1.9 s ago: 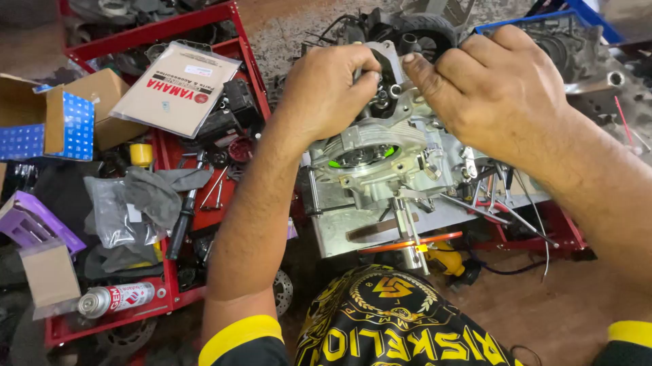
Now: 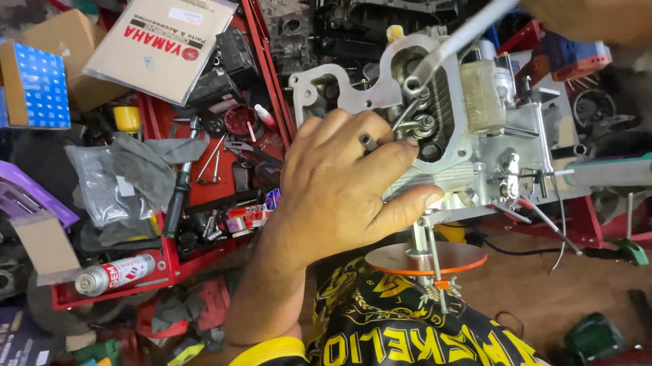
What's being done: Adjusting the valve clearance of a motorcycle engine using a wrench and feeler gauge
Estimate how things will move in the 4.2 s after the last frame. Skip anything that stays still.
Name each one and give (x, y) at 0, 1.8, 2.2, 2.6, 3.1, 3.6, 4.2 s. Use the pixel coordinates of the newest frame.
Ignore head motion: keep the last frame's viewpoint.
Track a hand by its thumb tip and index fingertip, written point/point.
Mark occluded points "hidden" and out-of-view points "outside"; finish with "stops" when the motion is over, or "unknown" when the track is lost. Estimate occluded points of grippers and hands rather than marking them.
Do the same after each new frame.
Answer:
small T-handle valve adjusting tool: (368, 143) (367, 142) (371, 141) (366, 122) (359, 70) (385, 65) (394, 65)
left hand: (439, 194)/(405, 156) (440, 194)/(400, 146) (445, 190)/(408, 145) (425, 165)/(418, 123) (391, 81)/(391, 68) (413, 82)/(412, 86) (427, 105)/(409, 107)

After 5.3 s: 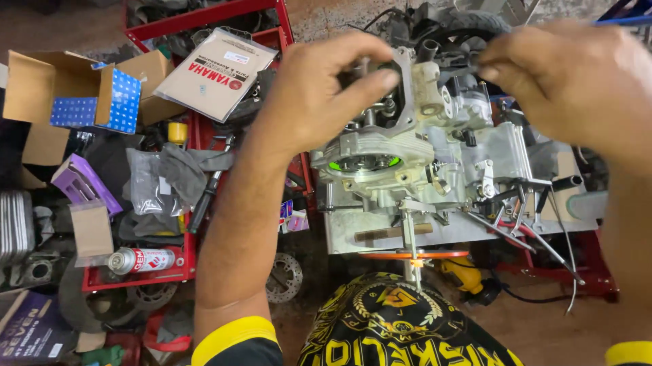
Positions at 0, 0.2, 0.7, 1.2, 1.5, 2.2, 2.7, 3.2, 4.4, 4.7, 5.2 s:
small T-handle valve adjusting tool: (364, 69) (360, 62) (350, 46) (355, 47) (356, 61) (375, 67) (388, 96) (378, 99) (372, 101) (370, 103) (380, 80)
metal feeler gauge: (471, 70) (425, 57) (431, 5) (411, 35) (373, 64) (378, 82) (378, 80) (378, 79) (373, 67) (372, 66) (368, 61)
left hand: (392, 79)/(392, 61) (410, 66)/(402, 62) (387, 39)/(380, 52) (383, 61)/(369, 48) (358, 59)/(360, 44) (383, 68)/(371, 66) (399, 58)/(375, 66) (387, 67)/(381, 62) (391, 68)/(375, 71) (390, 68)/(370, 71) (376, 63)/(379, 67)
right hand: (485, 66)/(486, 59) (437, 43)/(437, 35) (406, 32)/outside (401, 43)/(402, 38) (408, 35)/(403, 48) (386, 56)/(380, 61) (384, 61)/(379, 68) (384, 61)/(377, 65) (382, 67)/(381, 64) (382, 64)/(381, 62) (379, 61)/(378, 62)

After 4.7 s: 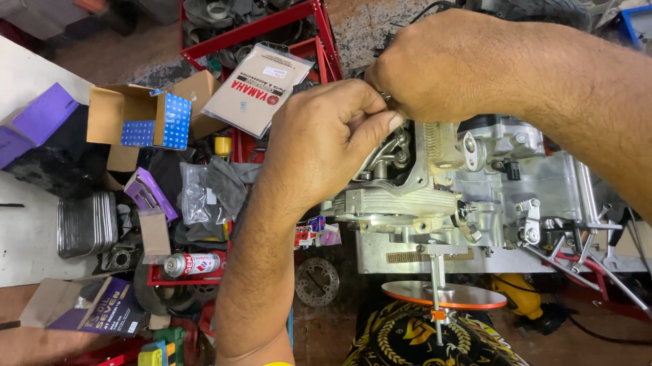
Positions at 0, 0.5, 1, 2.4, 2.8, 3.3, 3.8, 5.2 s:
small T-handle valve adjusting tool: (374, 155) (380, 135) (382, 139) (382, 149) (385, 151) (381, 141) (372, 140) (342, 118)
metal feeler gauge: (388, 100) (384, 95) (383, 94) (383, 96) (386, 94) (390, 91) (389, 101) (401, 115)
left hand: (395, 118)/(374, 122) (375, 120)/(380, 121) (373, 120)/(373, 125) (387, 108)/(372, 111) (400, 107)/(372, 115) (400, 112)/(381, 110) (385, 105)/(368, 109) (331, 110)/(331, 115)
right hand: (397, 100)/(399, 96) (394, 97)/(394, 96) (387, 105)/(398, 91) (391, 94)/(398, 92) (396, 94)/(406, 94) (396, 97)/(397, 95) (402, 97)/(405, 95) (406, 116)/(393, 102)

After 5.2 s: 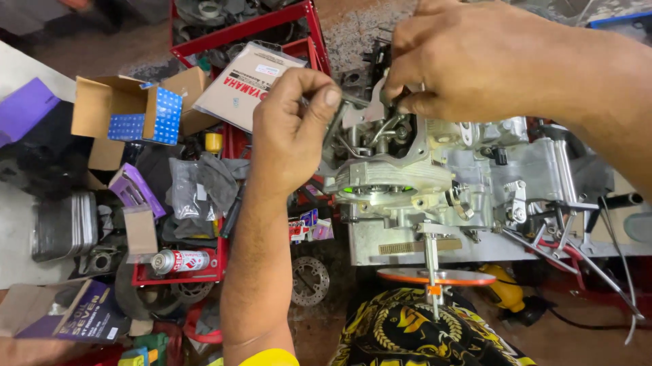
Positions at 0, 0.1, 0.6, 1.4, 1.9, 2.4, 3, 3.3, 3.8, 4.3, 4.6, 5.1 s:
silver offset ring wrench: hidden hidden hidden hidden hidden hidden hidden outside (500, 257) (446, 169) (465, 128) (446, 131)
small T-handle valve adjusting tool: (344, 100) (347, 106) (335, 117) (329, 124) (340, 134) (290, 178) (315, 141) (308, 109) (358, 94) (368, 86) (389, 69) (398, 77)
left hand: (334, 91)/(334, 97) (335, 97)/(334, 100) (321, 103)/(317, 101) (318, 110)/(308, 104) (329, 123)/(311, 121) (272, 168)/(278, 176) (316, 147)/(318, 132) (306, 113)/(310, 102) (351, 94)/(364, 85) (363, 95)/(363, 91) (381, 81)/(382, 77) (388, 84)/(394, 77)
right hand: (403, 102)/(390, 89) (401, 107)/(408, 108) (384, 85)/(390, 81) (381, 45)/(387, 59) (347, 48)/(350, 57) (608, 169)/(611, 191) (570, 208)/(577, 212) outside (495, 312)/(506, 307) (489, 212)/(484, 202) (508, 168)/(509, 167) (482, 162)/(467, 224)

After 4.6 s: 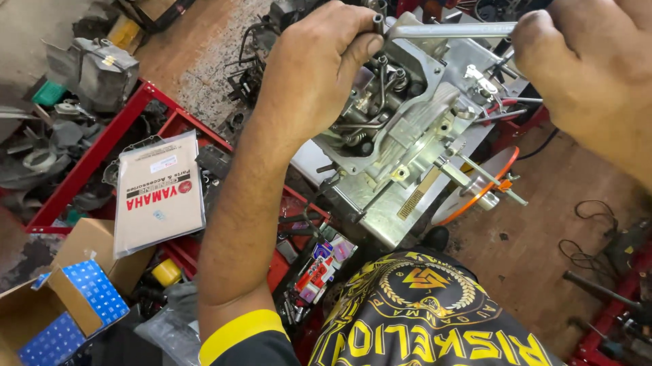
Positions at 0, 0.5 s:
right hand: (539, 27)/(542, 23) (526, 34)/(565, 85)

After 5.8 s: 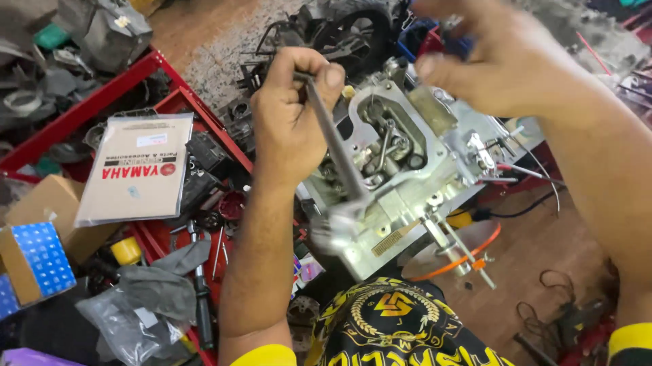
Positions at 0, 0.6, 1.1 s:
silver offset ring wrench: (335, 147) (360, 177) (372, 175)
right hand: (408, 83)/(396, 27) (370, 114)/(362, 100) (357, 109)/(372, 94)

